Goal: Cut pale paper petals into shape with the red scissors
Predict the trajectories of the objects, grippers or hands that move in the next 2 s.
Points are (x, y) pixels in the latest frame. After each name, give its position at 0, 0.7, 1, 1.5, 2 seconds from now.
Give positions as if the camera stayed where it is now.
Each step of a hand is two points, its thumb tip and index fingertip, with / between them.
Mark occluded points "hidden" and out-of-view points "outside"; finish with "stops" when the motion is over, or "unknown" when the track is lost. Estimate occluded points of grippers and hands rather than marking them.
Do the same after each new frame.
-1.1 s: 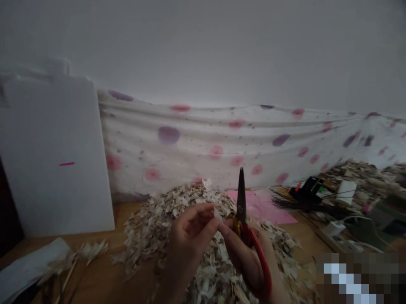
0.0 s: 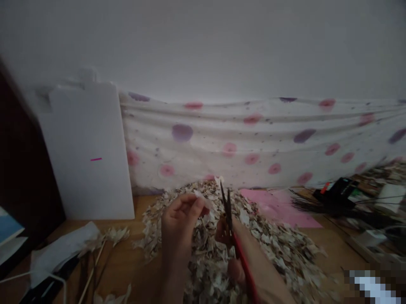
red-handled scissors: (235, 241) (227, 242) stops
right hand: (233, 269)/(218, 236) (217, 281)/(215, 238) (222, 276)/(215, 243) (218, 262)/(219, 248) (218, 267)/(227, 254)

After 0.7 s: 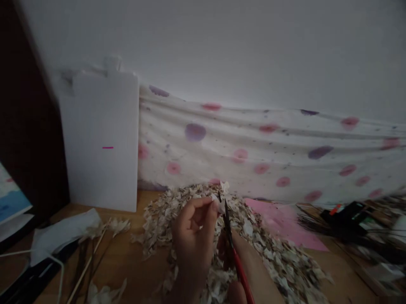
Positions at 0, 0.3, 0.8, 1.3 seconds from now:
right hand: (224, 294)/(220, 245) (234, 290)/(221, 251) (230, 274)/(226, 257) (233, 281)/(234, 265)

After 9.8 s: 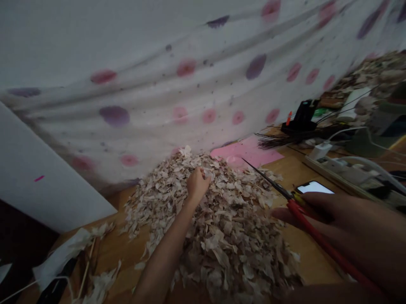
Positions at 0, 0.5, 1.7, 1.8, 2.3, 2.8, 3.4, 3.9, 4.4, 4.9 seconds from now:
red-handled scissors: (296, 208) (251, 181) (164, 216) (161, 217) (170, 209) (166, 210) (143, 216) (183, 191) (171, 200) (156, 212)
pale paper petal: (207, 175) (182, 174) (109, 184) (106, 183) (116, 182) (120, 181) (122, 183) (116, 187) (120, 193) (126, 191)
left hand: (210, 177)/(205, 171) (173, 174)/(173, 174) (92, 185)/(112, 180) (88, 185)/(109, 180) (104, 184)/(118, 182) (107, 182)/(120, 181) (110, 182)/(120, 180) (105, 183)/(120, 181) (117, 186)/(120, 188) (123, 185)/(126, 187)
right hand: (276, 204)/(295, 219) (200, 185)/(233, 188) unknown

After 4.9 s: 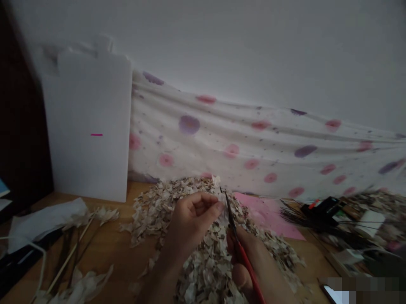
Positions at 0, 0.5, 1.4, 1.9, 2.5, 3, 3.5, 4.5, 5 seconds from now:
red-handled scissors: (239, 246) (240, 246) (239, 247) (241, 246) (272, 231) (283, 239) (263, 229) (237, 244) (238, 244)
pale paper petal: (223, 210) (224, 211) (223, 211) (222, 209) (228, 217) (246, 226) (243, 215) (223, 198) (226, 200)
left hand: (224, 203)/(220, 205) (226, 203)/(221, 205) (223, 202)/(220, 204) (223, 202)/(219, 204) (228, 204)/(223, 206) (230, 201)/(243, 212) (243, 212)/(236, 214) (221, 198)/(214, 203) (226, 200)/(218, 204)
right hand: (233, 273)/(230, 257) (213, 279)/(224, 246) (233, 267)/(233, 259) (222, 256)/(238, 259) (250, 238)/(247, 236) (253, 227)/(265, 237) (286, 229)/(243, 226) (218, 270)/(223, 253) (235, 273)/(228, 255)

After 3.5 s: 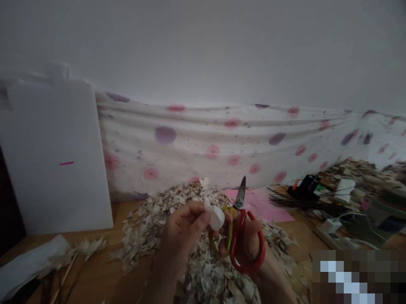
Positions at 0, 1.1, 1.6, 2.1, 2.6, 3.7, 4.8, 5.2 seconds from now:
red-handled scissors: (239, 223) (220, 244) (219, 244) (218, 244) (220, 245) (241, 224) (238, 233) (245, 230)
pale paper petal: (214, 215) (198, 202) (200, 204) (198, 202) (198, 202) (202, 210) (203, 212) (210, 218)
left hand: (212, 213)/(210, 216) (195, 203)/(192, 209) (199, 204)/(194, 209) (199, 202)/(194, 207) (198, 201)/(193, 207) (204, 209)/(196, 213) (202, 209)/(194, 204) (211, 214)/(201, 204)
right hand: (254, 219)/(223, 224) (201, 276)/(209, 256) (212, 274)/(214, 257) (207, 267)/(217, 262) (198, 253)/(217, 259) (222, 211)/(222, 230) (218, 232)/(217, 231) (212, 222)/(225, 230)

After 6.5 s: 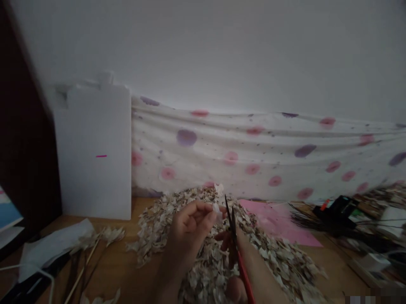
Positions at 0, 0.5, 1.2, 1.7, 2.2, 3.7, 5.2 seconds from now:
red-handled scissors: (237, 252) (237, 256) (236, 254) (235, 253) (246, 247) (269, 244) (239, 259)
pale paper petal: (217, 211) (217, 212) (218, 211) (216, 212) (216, 213) (243, 239) (221, 221)
left hand: (217, 210)/(215, 214) (219, 211)/(215, 217) (217, 210)/(216, 216) (216, 210)/(215, 215) (216, 210)/(214, 216) (243, 229)/(243, 234) (220, 213)/(219, 215)
right hand: (214, 279)/(219, 240) (217, 268)/(219, 245) (225, 276)/(224, 261) (229, 274)/(232, 265) (233, 260)/(246, 262) (247, 244)/(246, 255) (234, 282)/(228, 264)

